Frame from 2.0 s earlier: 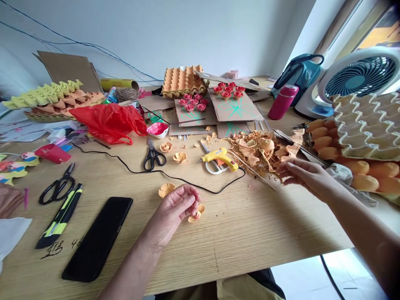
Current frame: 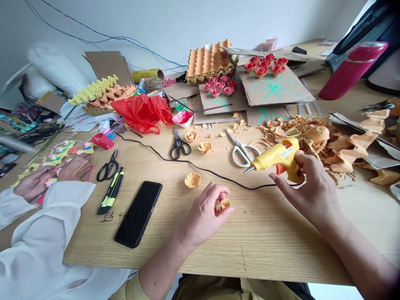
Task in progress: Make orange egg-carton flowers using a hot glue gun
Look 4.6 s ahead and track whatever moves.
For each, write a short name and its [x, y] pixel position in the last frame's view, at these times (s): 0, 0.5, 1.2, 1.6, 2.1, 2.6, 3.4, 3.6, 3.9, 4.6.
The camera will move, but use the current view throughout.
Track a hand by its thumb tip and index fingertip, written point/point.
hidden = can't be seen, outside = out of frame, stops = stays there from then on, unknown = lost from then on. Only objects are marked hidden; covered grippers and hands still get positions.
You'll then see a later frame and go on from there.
yellow hot glue gun: [279, 157] [269, 160] [271, 157] [268, 156] [265, 164] [258, 172] [253, 176] stops
orange egg-carton flower with rolled centre: [223, 205] [223, 189] [227, 199] [225, 194] [222, 193] stops
left hand: [226, 208]/[230, 198] [229, 197]/[229, 183] [223, 205]/[229, 201] [220, 200]/[224, 196] stops
right hand: [273, 175]/[284, 160] [266, 178]/[275, 162] [265, 176]/[279, 162] [263, 176]/[278, 161] [263, 182]/[275, 164] [258, 185]/[267, 172] [261, 183]/[266, 175] [262, 184]/[266, 176] stops

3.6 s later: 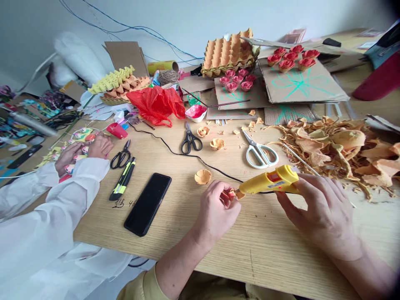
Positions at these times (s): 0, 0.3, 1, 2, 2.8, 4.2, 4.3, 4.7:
yellow hot glue gun: [272, 180] [272, 181] [271, 182] [274, 156] [267, 152] stops
orange egg-carton flower with rolled centre: [232, 195] [233, 195] [232, 194] [233, 192] [239, 201] [247, 215] stops
left hand: [230, 200]/[234, 198] [230, 200]/[234, 197] [231, 199]/[234, 196] [231, 196]/[234, 194] [236, 204]/[238, 203] [238, 218]/[247, 220] stops
right hand: [279, 188]/[287, 181] [281, 189]/[287, 181] [282, 189]/[285, 183] [273, 171]/[282, 161] [256, 191]/[242, 185] [255, 218]/[253, 224] [255, 219]/[252, 224] [251, 221]/[252, 227]

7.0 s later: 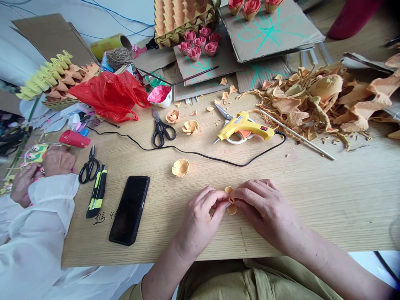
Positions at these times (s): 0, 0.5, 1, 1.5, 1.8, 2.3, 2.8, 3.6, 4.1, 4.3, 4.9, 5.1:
left hand: [226, 201]/[228, 203] [223, 202]/[225, 201] [218, 198]/[215, 205] [213, 193]/[218, 202] [196, 190]/[202, 201] [209, 195]/[212, 206] [205, 193]/[208, 208] [224, 203]/[228, 204] [224, 202]/[229, 204] [224, 202]/[229, 205] [228, 205]/[230, 204] [230, 205]/[230, 205]

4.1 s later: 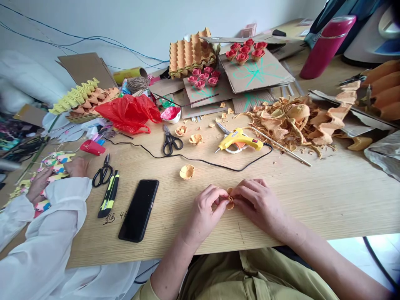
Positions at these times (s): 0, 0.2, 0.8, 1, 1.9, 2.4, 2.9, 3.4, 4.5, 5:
left hand: [224, 201]/[228, 201] [224, 200]/[228, 202] [228, 203]/[229, 201] [229, 203]/[229, 202] [225, 200]/[227, 202] [225, 199]/[226, 198] [224, 199]/[226, 199] [225, 198]/[226, 198] [225, 202]/[227, 202] [233, 204]/[233, 201]
right hand: [232, 199]/[232, 200] [233, 198]/[233, 201] [233, 198]/[233, 202] [234, 198]/[232, 202] [245, 191]/[248, 195] [245, 189]/[246, 194] [243, 192]/[248, 196] [246, 189]/[247, 195] [247, 189]/[241, 188] [237, 203]/[235, 201]

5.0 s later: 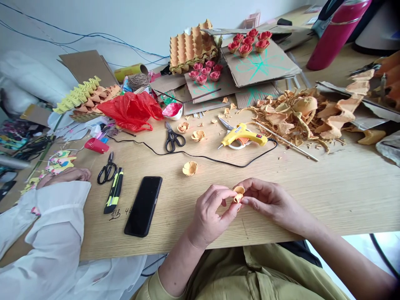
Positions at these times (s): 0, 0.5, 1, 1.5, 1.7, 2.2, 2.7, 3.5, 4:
orange egg-carton flower with rolled centre: [238, 197] [231, 192] [231, 192] [237, 198] [238, 198] [241, 193] [226, 163] [229, 169] [229, 170]
left hand: [237, 200]/[237, 197] [229, 197]/[233, 197] [229, 195]/[231, 196] [237, 202]/[239, 201] [237, 203]/[241, 201] [219, 192]/[219, 197] [226, 193]/[220, 182] [235, 180]/[228, 160] [232, 176]/[228, 167]
right hand: [241, 199]/[239, 197] [251, 197]/[254, 207] [257, 182]/[251, 177] [241, 198]/[237, 197] [242, 198]/[237, 197] [244, 193]/[241, 190] [231, 163]/[228, 161] [232, 165]/[229, 166] [232, 167]/[227, 168]

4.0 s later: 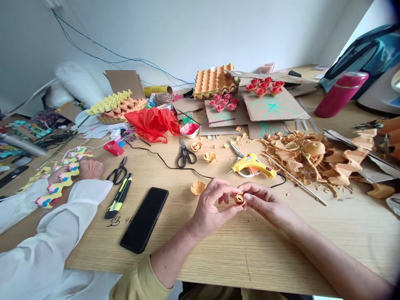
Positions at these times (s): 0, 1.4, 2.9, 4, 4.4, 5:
yellow hot glue gun: [252, 163] [252, 163] [261, 160] [258, 163] [259, 164] [261, 165]
orange egg-carton flower with rolled centre: [239, 198] [231, 195] [220, 182] [223, 184] stops
left hand: [242, 205]/[240, 195] [235, 203]/[236, 190] [220, 188]/[222, 176] [224, 189]/[222, 180] stops
right hand: [243, 196]/[237, 196] [246, 190]/[245, 191] [256, 176]/[269, 165] [256, 179]/[267, 165] [257, 179]/[268, 165] [258, 180]/[271, 166]

